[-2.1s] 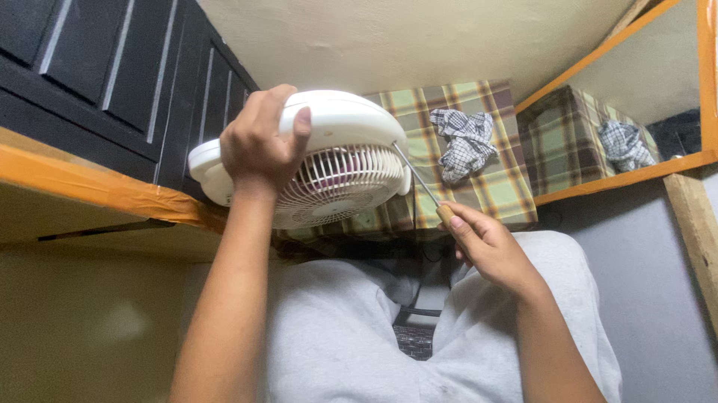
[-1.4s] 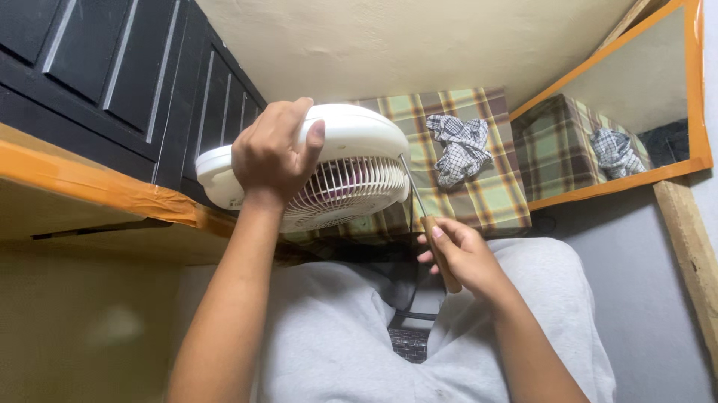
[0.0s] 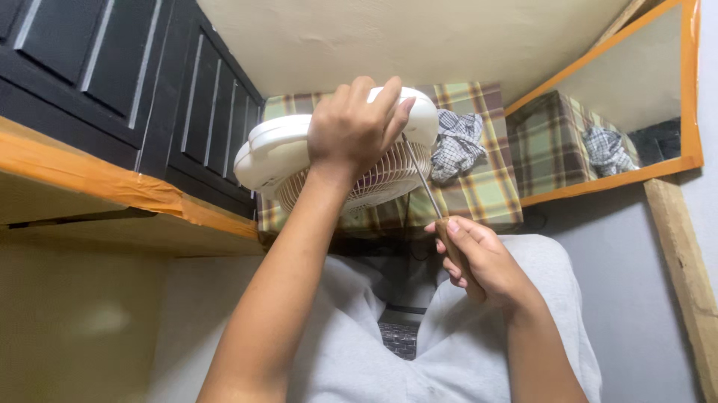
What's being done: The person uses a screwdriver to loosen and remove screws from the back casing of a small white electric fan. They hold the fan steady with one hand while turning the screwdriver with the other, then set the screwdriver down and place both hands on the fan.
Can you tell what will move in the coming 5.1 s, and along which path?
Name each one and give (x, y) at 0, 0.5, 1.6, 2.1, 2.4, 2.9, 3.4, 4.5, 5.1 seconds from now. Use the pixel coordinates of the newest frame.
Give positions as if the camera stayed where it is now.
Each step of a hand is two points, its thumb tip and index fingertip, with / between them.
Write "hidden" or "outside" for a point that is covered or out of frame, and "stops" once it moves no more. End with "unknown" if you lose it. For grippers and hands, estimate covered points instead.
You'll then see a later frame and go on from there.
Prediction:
small white electric fan: (342, 154) (352, 155) (327, 169) (307, 169) (308, 161) (306, 162) (295, 164) (298, 162) (291, 158)
screwdriver with wooden handle: (441, 219) (459, 220) (433, 228) (467, 224) (437, 211) (424, 205) (420, 204) (419, 197) (417, 196)
left hand: (409, 97)/(388, 85) (430, 102)/(405, 93) (390, 132)/(367, 101) (305, 117)/(298, 99) (268, 113)/(259, 97) (277, 118)/(269, 99) (278, 111)/(269, 97) (282, 105)/(272, 91) (293, 93)/(284, 82)
right hand: (450, 224)/(429, 231) (468, 222)/(447, 230) (431, 241)/(413, 228) (464, 229)/(463, 233) (435, 218)/(436, 206) (421, 216)/(426, 200) (423, 212)/(426, 211) (423, 214)/(433, 208) (426, 216)/(435, 211)

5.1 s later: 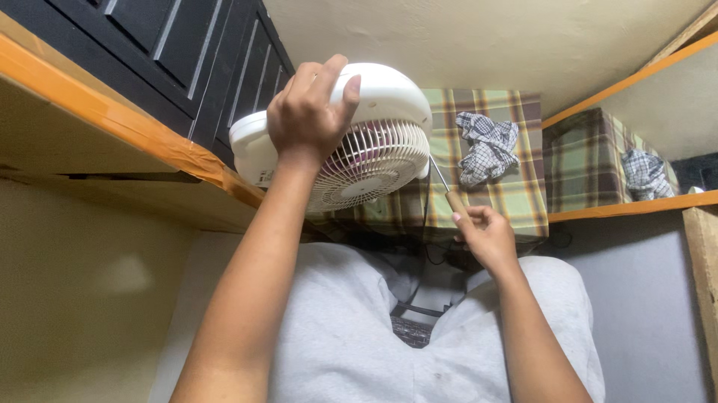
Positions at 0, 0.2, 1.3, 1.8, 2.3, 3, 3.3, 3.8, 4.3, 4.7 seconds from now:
small white electric fan: (339, 139) (342, 139) (391, 141) (408, 142) (396, 140) (396, 144) (398, 146) (404, 141) (399, 143) (388, 146)
screwdriver with wooden handle: (451, 196) (453, 194) (520, 189) (521, 181) (457, 206) (453, 197) (441, 193) (442, 195) (435, 198) (423, 199)
left hand: (352, 74)/(343, 64) (357, 76)/(347, 66) (489, 93)/(468, 62) (374, 120)/(369, 88) (354, 111)/(353, 86) (353, 113)/(352, 86) (354, 114)/(352, 88) (356, 117)/(352, 90) (353, 118)/(351, 88) (348, 118)/(347, 88)
right hand: (459, 217)/(467, 213) (466, 207)/(459, 215) (531, 209)/(526, 210) (527, 203)/(523, 203) (478, 234)/(470, 227) (467, 221)/(463, 216) (445, 225)/(449, 219) (460, 213)/(438, 224) (448, 221)/(435, 226) (419, 232)/(427, 216)

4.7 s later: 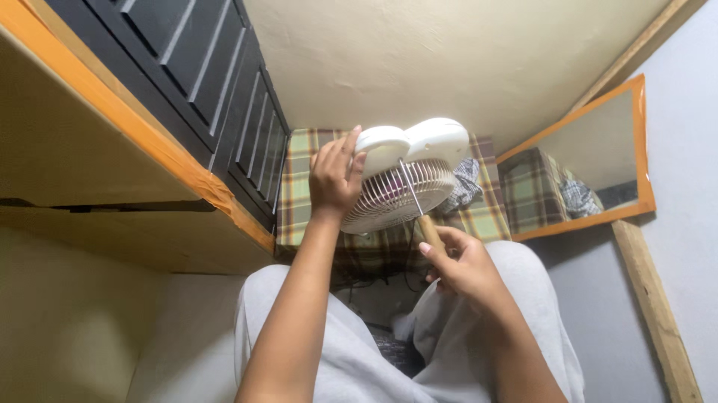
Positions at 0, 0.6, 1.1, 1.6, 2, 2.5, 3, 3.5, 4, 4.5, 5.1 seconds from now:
screwdriver with wooden handle: (424, 219) (425, 221) (430, 224) (434, 236) (421, 225) (423, 224) (412, 221) (409, 224) (398, 250) (389, 247) (374, 241)
left hand: (362, 153)/(359, 130) (359, 156)/(356, 131) (362, 161)/(358, 136) (365, 165)/(346, 140) (358, 167)/(349, 140) (359, 168)/(349, 141) (349, 169)/(348, 142) (340, 171)/(345, 142) (342, 166)/(333, 145) (329, 163)/(330, 145) (323, 170)/(332, 150)
right hand: (425, 247)/(426, 235) (438, 240)/(423, 238) (444, 245)/(427, 238) (444, 257)/(446, 253) (428, 247)/(429, 242) (429, 244)/(429, 241) (427, 241)/(416, 244) (430, 236)/(404, 251) (406, 260)/(403, 286) (395, 255)/(393, 281) (378, 248)/(370, 270)

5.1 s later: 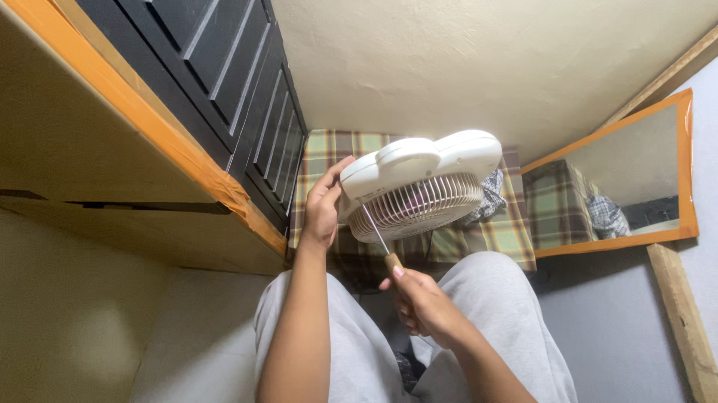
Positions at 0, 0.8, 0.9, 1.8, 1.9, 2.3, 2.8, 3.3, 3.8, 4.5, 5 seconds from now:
small white electric fan: (416, 185) (419, 183) (419, 183) (416, 183) (417, 183) (418, 184) (417, 180) (408, 166) (395, 155) stops
screwdriver with wooden handle: (392, 259) (392, 254) (390, 254) (387, 253) (387, 253) (393, 258) (399, 287) (401, 278) (410, 273) (397, 265) (404, 265)
left hand: (341, 181)/(351, 159) (339, 187)/(340, 204) (339, 186)/(341, 211) (331, 189)/(341, 211) (332, 190)/(340, 218) (343, 196)/(345, 201) (368, 199)/(337, 163) (371, 178)/(352, 162) (358, 171)/(342, 164) (362, 171)/(346, 163) (361, 176)/(339, 169)
right hand: (396, 267)/(385, 289) (402, 269)/(391, 268) (403, 267)/(391, 269) (398, 267)/(396, 276) (398, 264)/(386, 278) (405, 270)/(395, 271) (404, 296)/(401, 302) (406, 291)/(403, 289) (415, 284)/(411, 284) (402, 274)/(397, 276) (410, 286)/(401, 272)

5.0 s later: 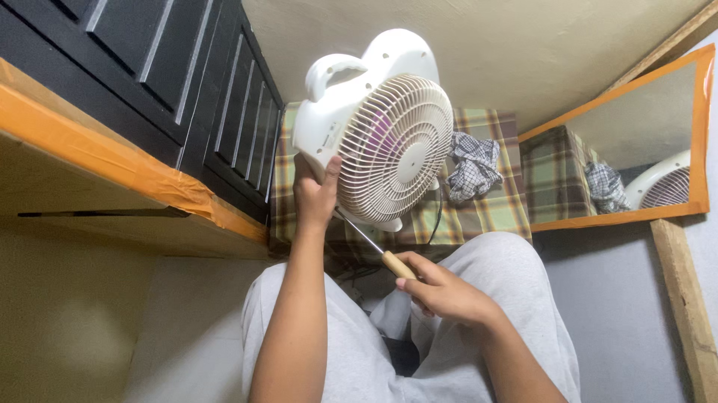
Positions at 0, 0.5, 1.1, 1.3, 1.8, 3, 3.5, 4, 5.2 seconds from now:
small white electric fan: (376, 132) (372, 132) (372, 135) (372, 134) (371, 137) (372, 137) (368, 136) (370, 135) (394, 146)
screwdriver with wooden handle: (388, 257) (442, 254) (433, 256) (435, 255) (424, 253) (402, 241) (426, 246) (422, 247) (510, 246)
left hand: (337, 161)/(316, 153) (331, 159)/(303, 143) (333, 171)/(301, 144) (332, 168)/(299, 147) (334, 169)/(304, 146) (335, 168)/(297, 143) (331, 165)/(299, 144) (333, 165)/(302, 148) (356, 182)/(324, 152)
right hand: (395, 281)/(386, 264) (474, 278)/(468, 255) (459, 276)/(458, 259) (459, 274)/(458, 256) (448, 272)/(447, 253) (426, 252)/(433, 241) (451, 261)/(458, 258) (442, 262)/(448, 260) (571, 250)/(569, 248)

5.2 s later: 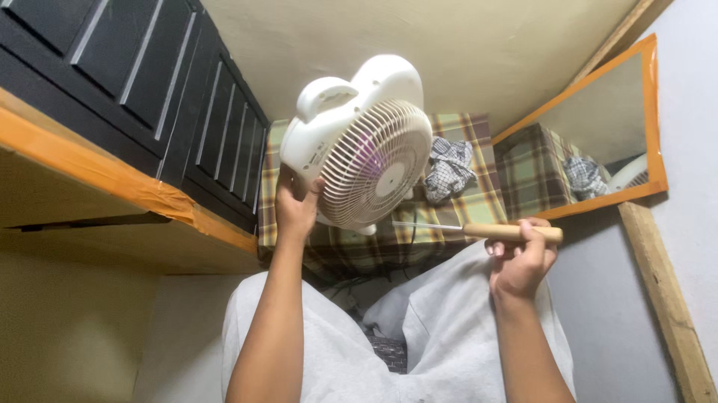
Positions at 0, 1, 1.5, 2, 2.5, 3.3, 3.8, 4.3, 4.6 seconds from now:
small white electric fan: (358, 146) (375, 151) (374, 142) (372, 141) stops
screwdriver with wooden handle: (471, 229) (492, 209) (500, 181) (452, 171) (436, 172) (424, 162) (417, 170) (418, 201) (406, 188)
left hand: (323, 180)/(295, 156) (366, 129)/(320, 77) (367, 97)/(341, 83) stops
right hand: (525, 227)/(524, 226) (551, 230)/(535, 218) (529, 231)/(522, 198) (472, 219)/(477, 186) (452, 222)/(461, 191) (432, 205)/(445, 181) (436, 203)/(422, 217) (445, 231)/(432, 234) (433, 220)/(419, 220)

